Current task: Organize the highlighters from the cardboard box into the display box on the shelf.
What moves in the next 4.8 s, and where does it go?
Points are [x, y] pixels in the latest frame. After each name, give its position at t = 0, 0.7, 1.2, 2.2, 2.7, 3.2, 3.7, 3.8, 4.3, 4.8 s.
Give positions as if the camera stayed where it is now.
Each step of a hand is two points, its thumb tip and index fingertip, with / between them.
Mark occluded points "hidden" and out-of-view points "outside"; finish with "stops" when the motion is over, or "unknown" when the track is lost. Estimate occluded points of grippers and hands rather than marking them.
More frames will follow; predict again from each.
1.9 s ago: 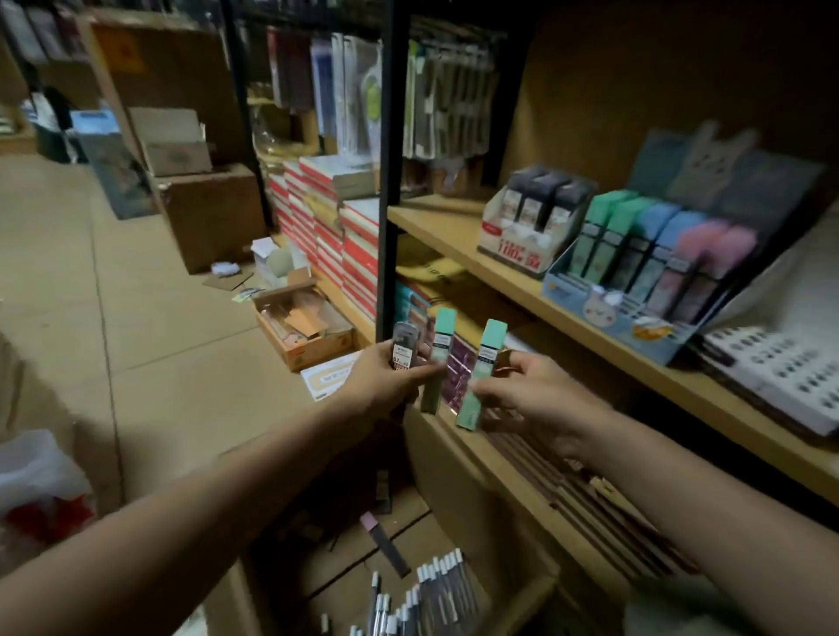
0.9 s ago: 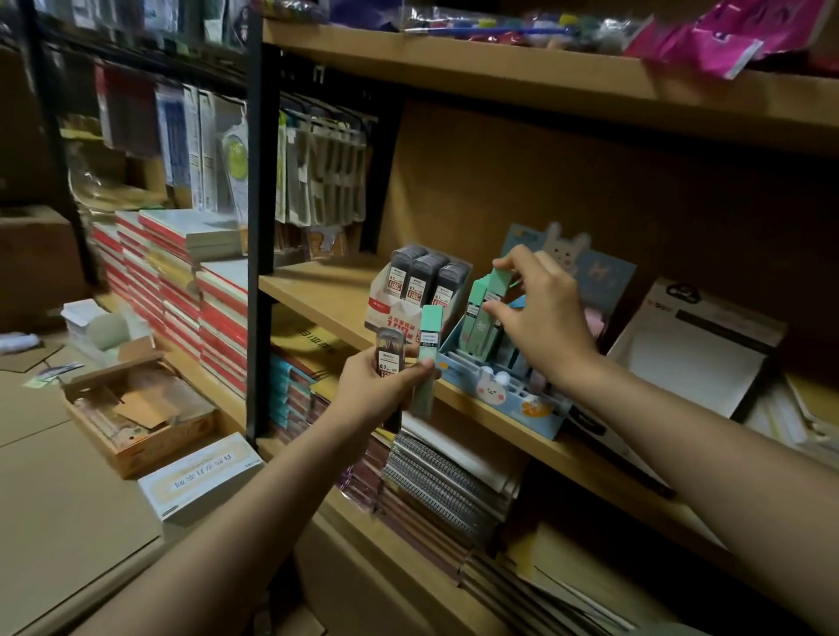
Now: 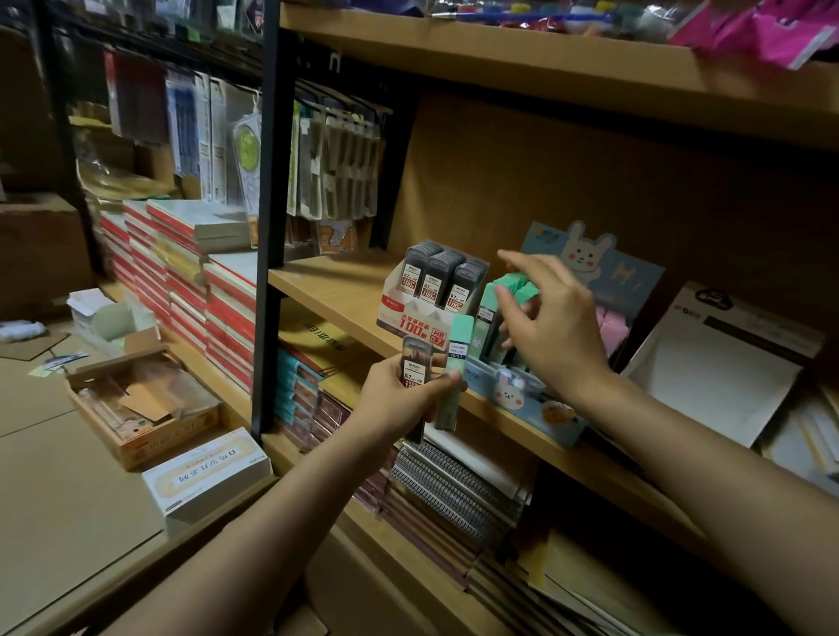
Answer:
green-capped slim case: [454, 370] [519, 310] [511, 324] [503, 329] [503, 329] [503, 329] [503, 329] hidden hidden hidden
grey case with white label: [414, 378] [416, 378] [419, 373] [436, 283] [458, 274] [459, 292] [453, 295] hidden hidden hidden
left hand: [457, 375]/[450, 358] [444, 387]/[434, 353] [426, 384]/[421, 347] [421, 307]/[417, 279] [436, 357]/[430, 296] [437, 362]/[436, 294] [419, 387]/[431, 326] [383, 419]/[394, 371] outside outside
right hand: [497, 287]/[497, 253] [529, 279]/[541, 260] [519, 301]/[530, 286] [440, 247]/[436, 232] [455, 245]/[455, 227] [454, 268]/[461, 252] [454, 228]/[450, 232] [417, 278]/[411, 287] outside outside

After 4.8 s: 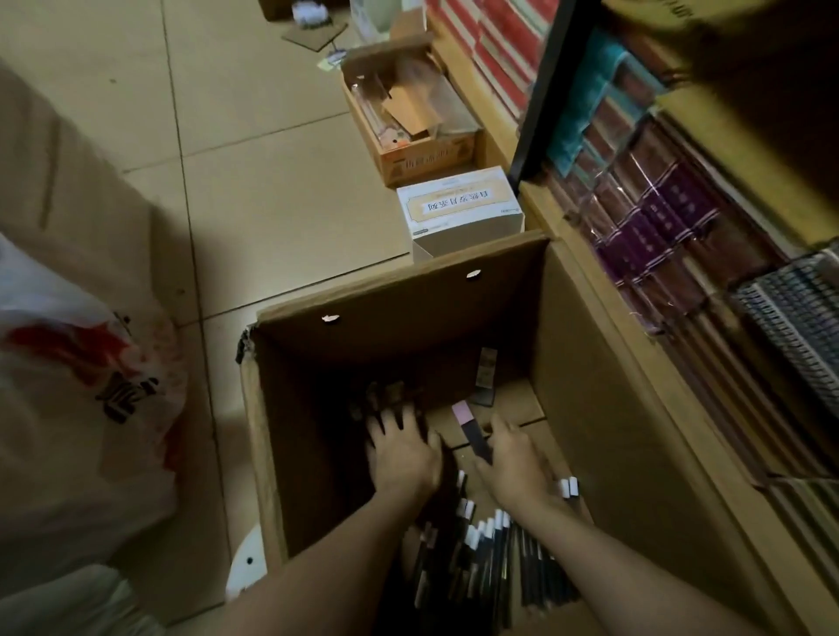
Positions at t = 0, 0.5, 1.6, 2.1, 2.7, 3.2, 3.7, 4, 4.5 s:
pink-capped slim case: [472, 431] [517, 426] [513, 429] [508, 465] [485, 441] [421, 445] [443, 435] [505, 437] outside
grey case with white label: [426, 432] [461, 449] [473, 480] [467, 476] [455, 465] [400, 459] [414, 446] [452, 465] outside
grey case with white label: [485, 375] [485, 375] [485, 375] [485, 375] [485, 375] [462, 427] [519, 471] [651, 529] hidden
left hand: [431, 423]/[405, 396] [429, 416]/[405, 395] [457, 475]/[441, 466] [446, 438]/[441, 430] [497, 468]/[475, 437] [431, 450]/[415, 443] [451, 442]/[431, 424] [516, 445]/[503, 429] outside
right hand: [469, 451]/[482, 427] [510, 446]/[512, 435] [508, 431]/[501, 438] [498, 452]/[481, 458] [486, 442]/[476, 428] [471, 435]/[482, 397] [506, 446]/[522, 368] [585, 420]/[614, 321] unknown

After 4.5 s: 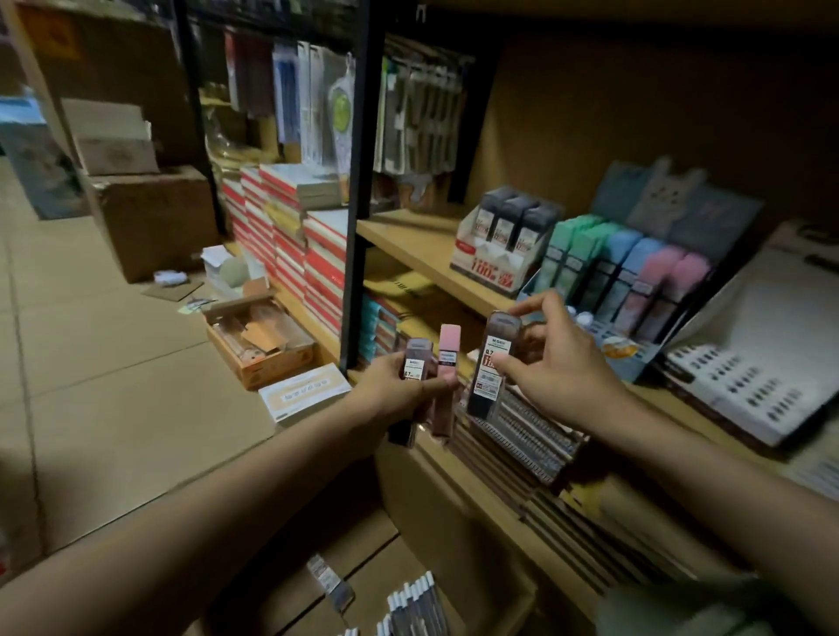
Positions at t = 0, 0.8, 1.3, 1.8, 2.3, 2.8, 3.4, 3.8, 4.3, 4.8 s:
pink-capped slim case: [444, 378] [494, 281] [430, 265] [431, 272] [448, 265] [491, 205] [673, 276] [666, 291] [661, 297] [649, 314]
grey case with white label: [410, 386] [463, 297] [408, 286] [413, 293] [426, 285] [421, 282] [513, 317] [509, 321] [507, 306] [488, 247]
grey case with white label: [492, 366] [636, 233] [491, 190] [471, 219] hidden hidden hidden hidden hidden hidden
left hand: [454, 379]/[444, 371] [503, 278]/[499, 282] [438, 262]/[437, 267] [439, 269]/[437, 271] [455, 265]/[450, 263] [431, 274]/[432, 251] [524, 304]/[536, 289] [522, 318]/[524, 281] [513, 303]/[523, 288] [480, 251]/[485, 234]
right hand: [486, 353]/[509, 313] [633, 232]/[673, 190] [494, 177]/[512, 155] [473, 210]/[485, 193] [442, 233]/[441, 221] [497, 171]/[499, 161] [686, 251]/[704, 222] [671, 269]/[685, 256] [666, 280]/[679, 262] [489, 205]/[487, 193]

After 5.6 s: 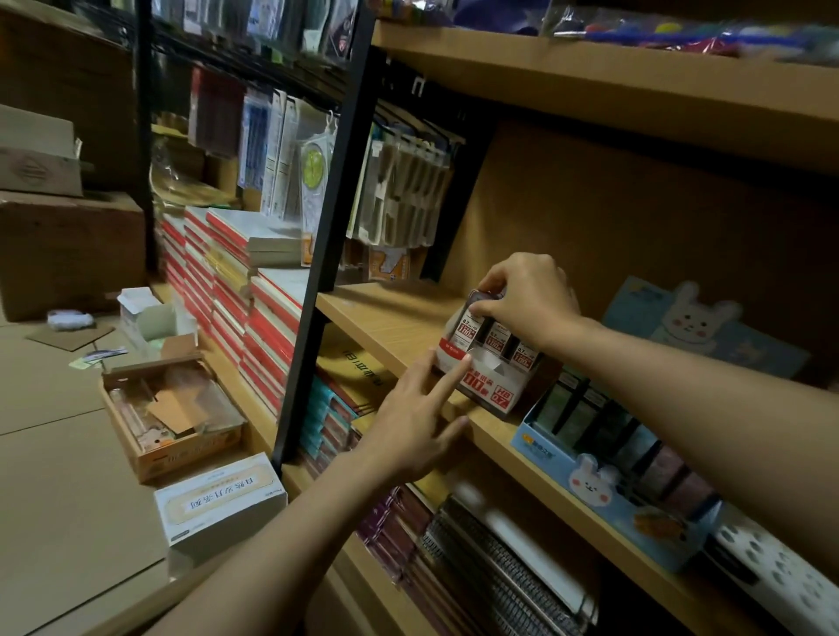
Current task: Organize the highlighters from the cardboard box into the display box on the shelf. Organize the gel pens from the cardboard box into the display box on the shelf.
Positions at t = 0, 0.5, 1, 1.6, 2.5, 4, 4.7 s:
grey case with white label: hidden outside outside outside outside [500, 336] hidden
white-capped gel pen: hidden hidden hidden hidden outside [434, 398] outside
left hand: [468, 417]/[469, 348] [368, 523]/[358, 517] outside outside outside [434, 394]/[454, 379] outside
right hand: [472, 299]/[478, 289] [388, 534]/[377, 529] outside outside outside [502, 267]/[506, 244] outside

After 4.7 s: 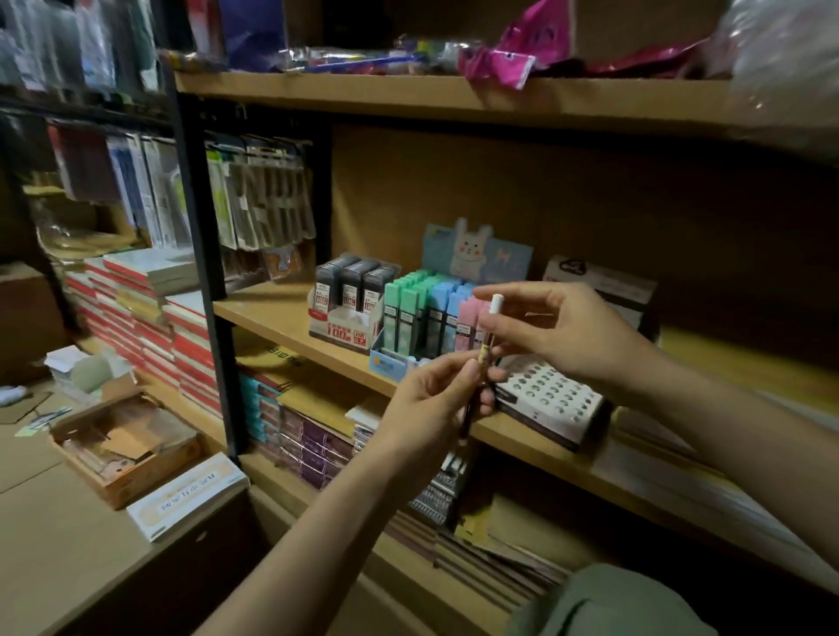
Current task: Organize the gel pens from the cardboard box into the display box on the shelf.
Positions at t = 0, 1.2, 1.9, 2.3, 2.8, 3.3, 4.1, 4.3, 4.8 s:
white-capped gel pen: [481, 361] [538, 321] [517, 330] stops
left hand: [479, 366]/[504, 362] [520, 448]/[532, 395] [507, 445]/[527, 394] [498, 453]/[527, 396] [308, 596]/[304, 584] outside outside outside outside
right hand: [485, 322]/[471, 295] [543, 296]/[545, 276] [520, 305]/[527, 292] [520, 316]/[523, 305] [341, 528]/[341, 528] outside outside outside/[304, 617] outside

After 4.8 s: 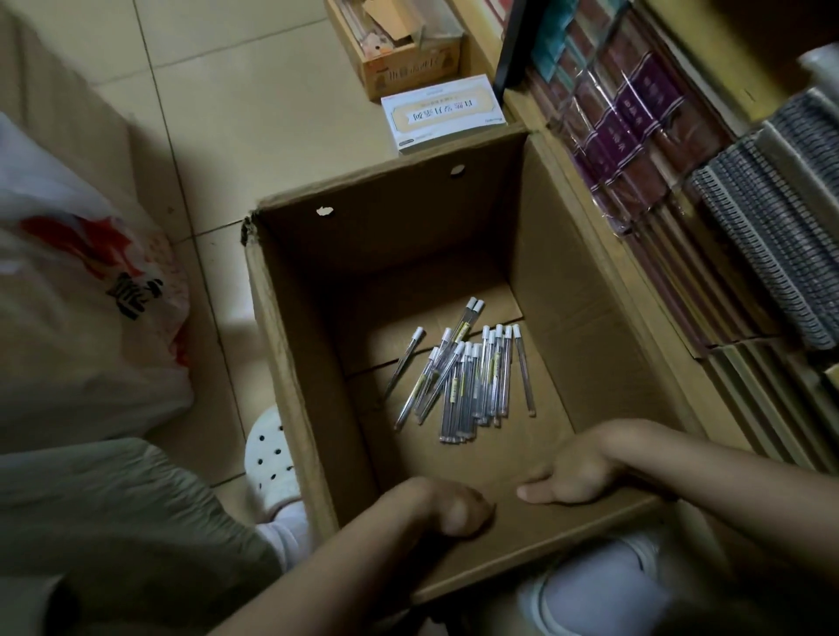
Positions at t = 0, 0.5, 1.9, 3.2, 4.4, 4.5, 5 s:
pile of white-capped gel pens: [465, 378] [480, 398] [474, 405] hidden hidden hidden hidden
left hand: [486, 484]/[474, 482] [439, 435]/[426, 404] [423, 376]/[426, 383] unknown
right hand: [512, 491]/[511, 483] [523, 422]/[534, 387] [513, 381]/[514, 379] unknown

